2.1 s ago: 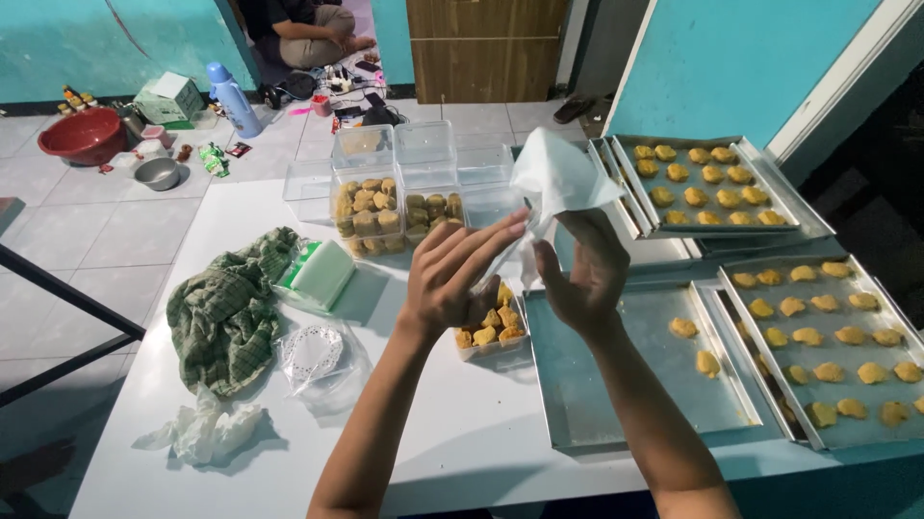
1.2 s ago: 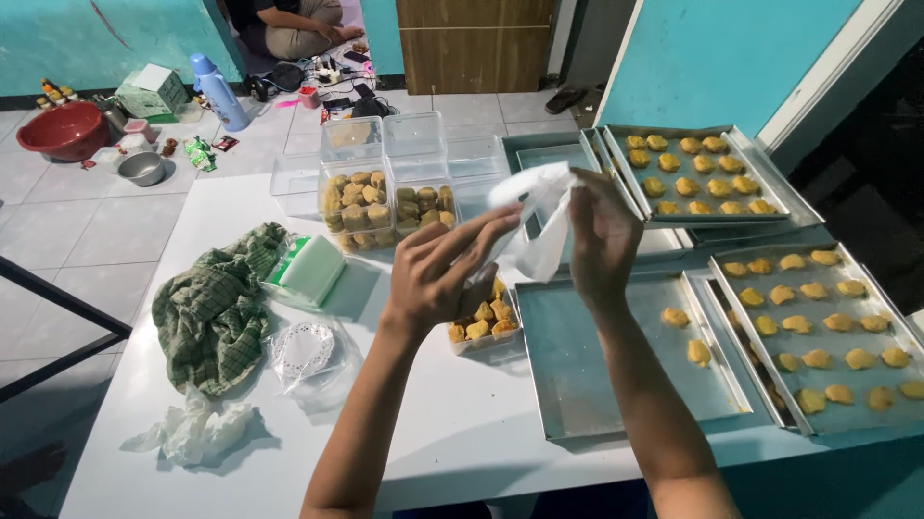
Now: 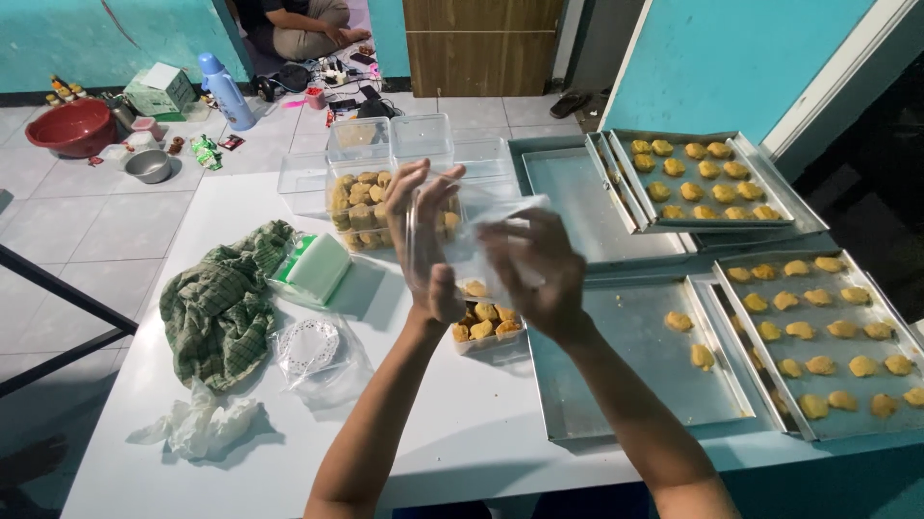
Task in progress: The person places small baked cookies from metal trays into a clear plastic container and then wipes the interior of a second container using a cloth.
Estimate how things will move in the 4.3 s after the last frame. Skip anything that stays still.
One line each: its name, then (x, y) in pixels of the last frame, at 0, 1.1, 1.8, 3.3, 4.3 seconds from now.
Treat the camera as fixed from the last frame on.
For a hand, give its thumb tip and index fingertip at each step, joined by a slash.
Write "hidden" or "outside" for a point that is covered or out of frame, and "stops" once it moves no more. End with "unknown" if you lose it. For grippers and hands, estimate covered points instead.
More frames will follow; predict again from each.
white tissue: (508, 231) (483, 230) (500, 216) (517, 214) (467, 249)
clear plastic lid: (465, 242) (463, 242) (484, 251) (480, 258) (479, 267)
left hand: (449, 273)/(438, 170) (427, 284)/(460, 160) (501, 231)/(493, 186) (452, 326)/(481, 174) (403, 228)/(529, 193)
right hand: (486, 250)/(481, 240) (466, 310)/(466, 235) (474, 328)/(485, 229) (454, 353)/(484, 220) (449, 406)/(442, 295)

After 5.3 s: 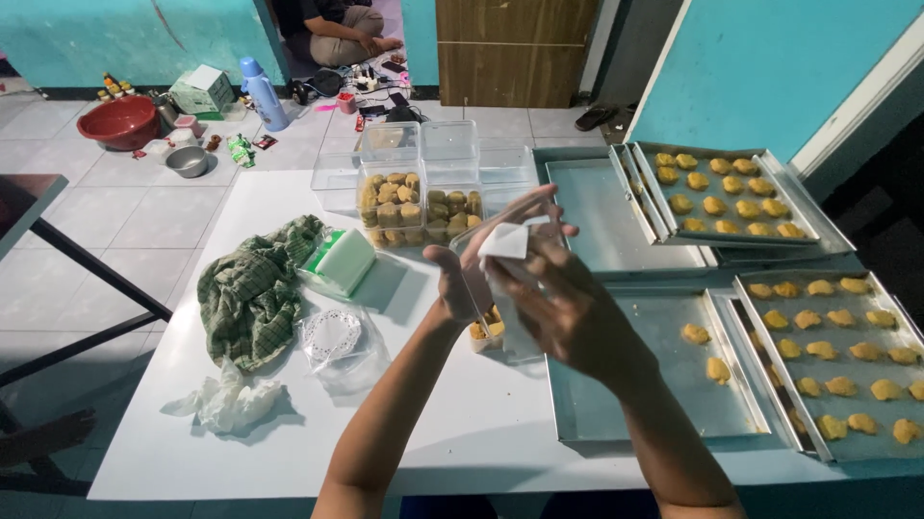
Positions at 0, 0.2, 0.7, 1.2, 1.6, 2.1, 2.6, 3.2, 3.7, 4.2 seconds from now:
white tissue: (507, 244) (527, 258) (498, 282) (523, 270) (503, 291) (491, 346) (498, 265) (507, 280) (559, 258) (503, 266)
clear plastic lid: (502, 267) (518, 280) (512, 283) (526, 278) (520, 270) (486, 246) (519, 251) (544, 280) (494, 235) (528, 254)
left hand: (428, 257)/(553, 192) (460, 269)/(572, 214) (427, 266)/(558, 204) (470, 282)/(568, 210) (472, 303)/(560, 198) (391, 269)/(492, 164) (506, 343)/(483, 175) (522, 357)/(526, 190) (510, 317)/(439, 170) (535, 317)/(489, 173)
right hand: (515, 290)/(489, 271) (522, 290)/(508, 277) (498, 319)/(488, 285) (511, 293)/(504, 281) (496, 299)/(496, 293) (505, 351)/(496, 331) (490, 285)/(494, 268) (516, 274)/(512, 262) (568, 250)/(547, 251) (508, 278)/(505, 272)

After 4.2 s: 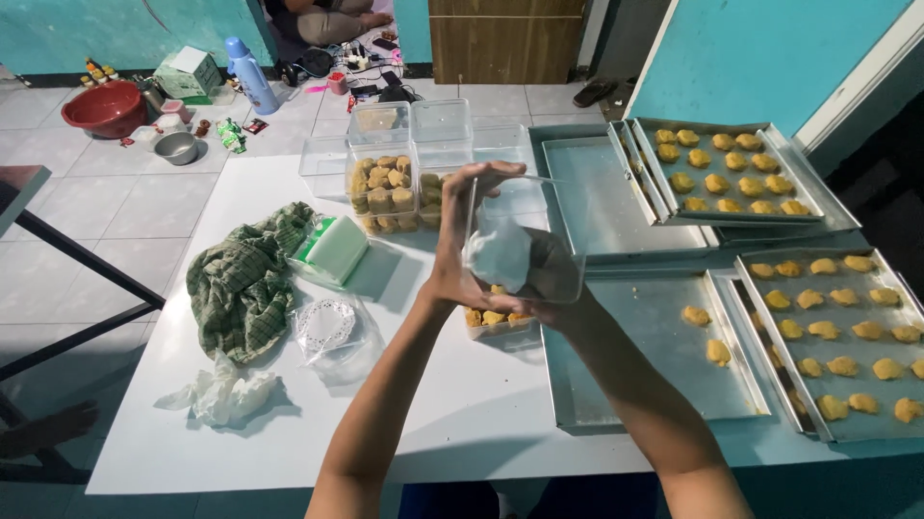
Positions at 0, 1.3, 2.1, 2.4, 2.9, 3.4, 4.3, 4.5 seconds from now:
white tissue: (498, 252) (555, 213) (515, 209) (497, 215) (225, 366) (242, 393) stops
clear plastic lid: (523, 241) (489, 221) (532, 188) (564, 169) (519, 217) (502, 262) (501, 293) (502, 295)
left hand: (531, 306)/(481, 156) (487, 326)/(435, 132) (520, 264)/(465, 138) (479, 243)/(458, 166) (214, 382)/(214, 330) (241, 397)/(197, 364) (251, 399)/(243, 368) (270, 388)/(251, 357)
right hand: (504, 265)/(500, 259) (565, 213)/(563, 197) (544, 228)/(559, 182) (576, 204)/(592, 176) (551, 242)/(561, 154) (524, 275)/(501, 212) (505, 302)/(509, 251) (507, 306)/(511, 253)

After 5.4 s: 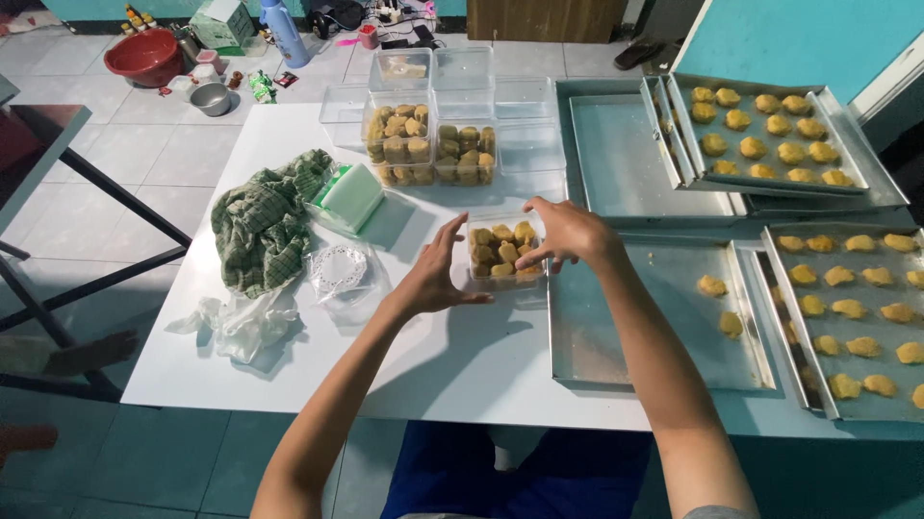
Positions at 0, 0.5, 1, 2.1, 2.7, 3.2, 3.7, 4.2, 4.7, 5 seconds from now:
clear plastic lid: (505, 252) (504, 248) (504, 247) (492, 252) (479, 237) (490, 157) (466, 123) stops
clear container of cookies: (505, 254) (504, 253) (503, 250) (490, 257) (477, 245) (487, 165) (464, 133) stops
left hand: (485, 299)/(466, 213) (491, 288)/(477, 211) (496, 285)/(475, 206) (488, 294)/(466, 212) (476, 282)/(442, 224) (483, 259)/(455, 224) (476, 266)/(465, 231) (476, 268)/(472, 240) (478, 270)/(476, 244) (478, 270)/(477, 247)
right hand: (523, 264)/(530, 214) (526, 264)/(523, 212) (524, 283)/(509, 209) (515, 296)/(490, 210) (490, 285)/(471, 223) (498, 201)/(482, 134) (473, 158)/(459, 100) (471, 163)/(455, 104) (466, 160)/(450, 102) (467, 158)/(458, 95)

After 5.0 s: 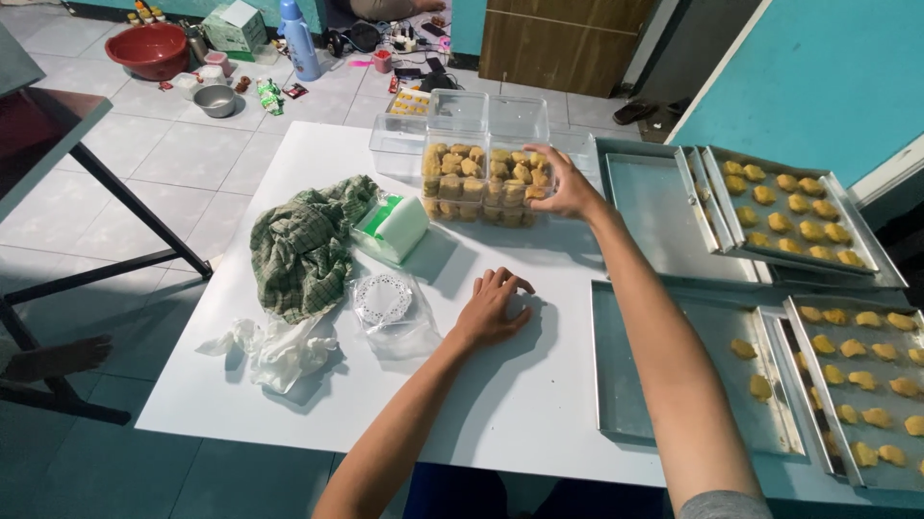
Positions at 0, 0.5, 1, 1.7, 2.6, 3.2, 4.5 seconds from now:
empty clear plastic container: hidden (565, 216) (569, 240) (531, 281) (528, 305) (534, 325) (534, 302)
clear plastic lid: hidden (567, 208) (571, 230) (532, 271) (524, 295) (530, 317) (536, 292)
left hand: (527, 315)/(528, 292) (523, 313)/(525, 287) (526, 297)/(519, 271) (510, 274)/(488, 240) (496, 284)/(499, 238) (501, 300)/(520, 270) (522, 333)/(494, 245)
right hand: (524, 204)/(525, 144) (563, 243)/(571, 192) (559, 265)/(571, 226) (531, 310)/(532, 263) (684, 440)/(692, 442) (682, 409)/(689, 399) (537, 329)/(554, 249)

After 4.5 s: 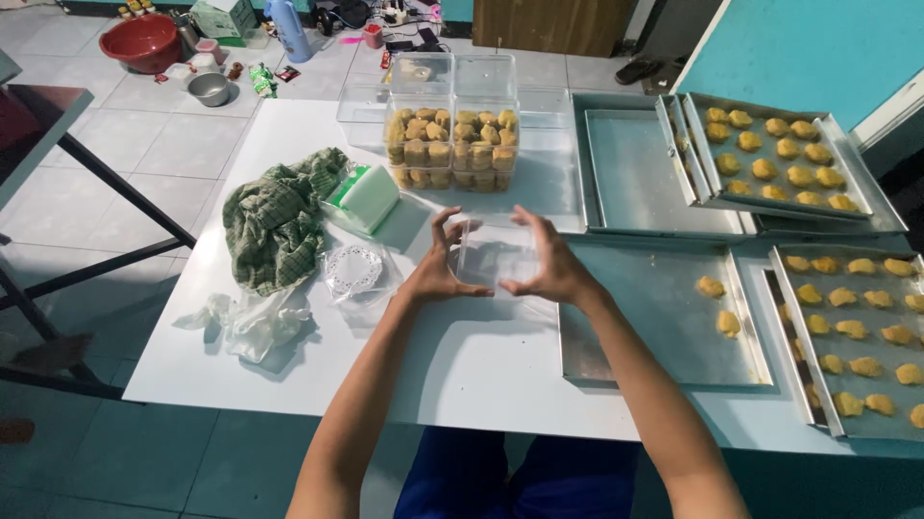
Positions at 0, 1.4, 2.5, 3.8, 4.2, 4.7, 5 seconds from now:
clear plastic lid: (495, 251) (523, 228) hidden (525, 201) (519, 224) hidden hidden
green checked cloth: (277, 221) (270, 113) (553, 236) (555, 268) (560, 255) stops
left hand: (490, 294)/(458, 208) (267, 124)/(227, 89) (530, 244)/(535, 207) (536, 239)/(498, 154) (517, 232)/(525, 181) (507, 222)/(552, 219) (520, 231)/(553, 212)
right hand: (503, 289)/(517, 208) (511, 266)/(559, 194) (529, 252)/(564, 207) (545, 240)/(579, 221) (567, 226)/(586, 213) (525, 264)/(555, 272) (528, 268)/(559, 265)

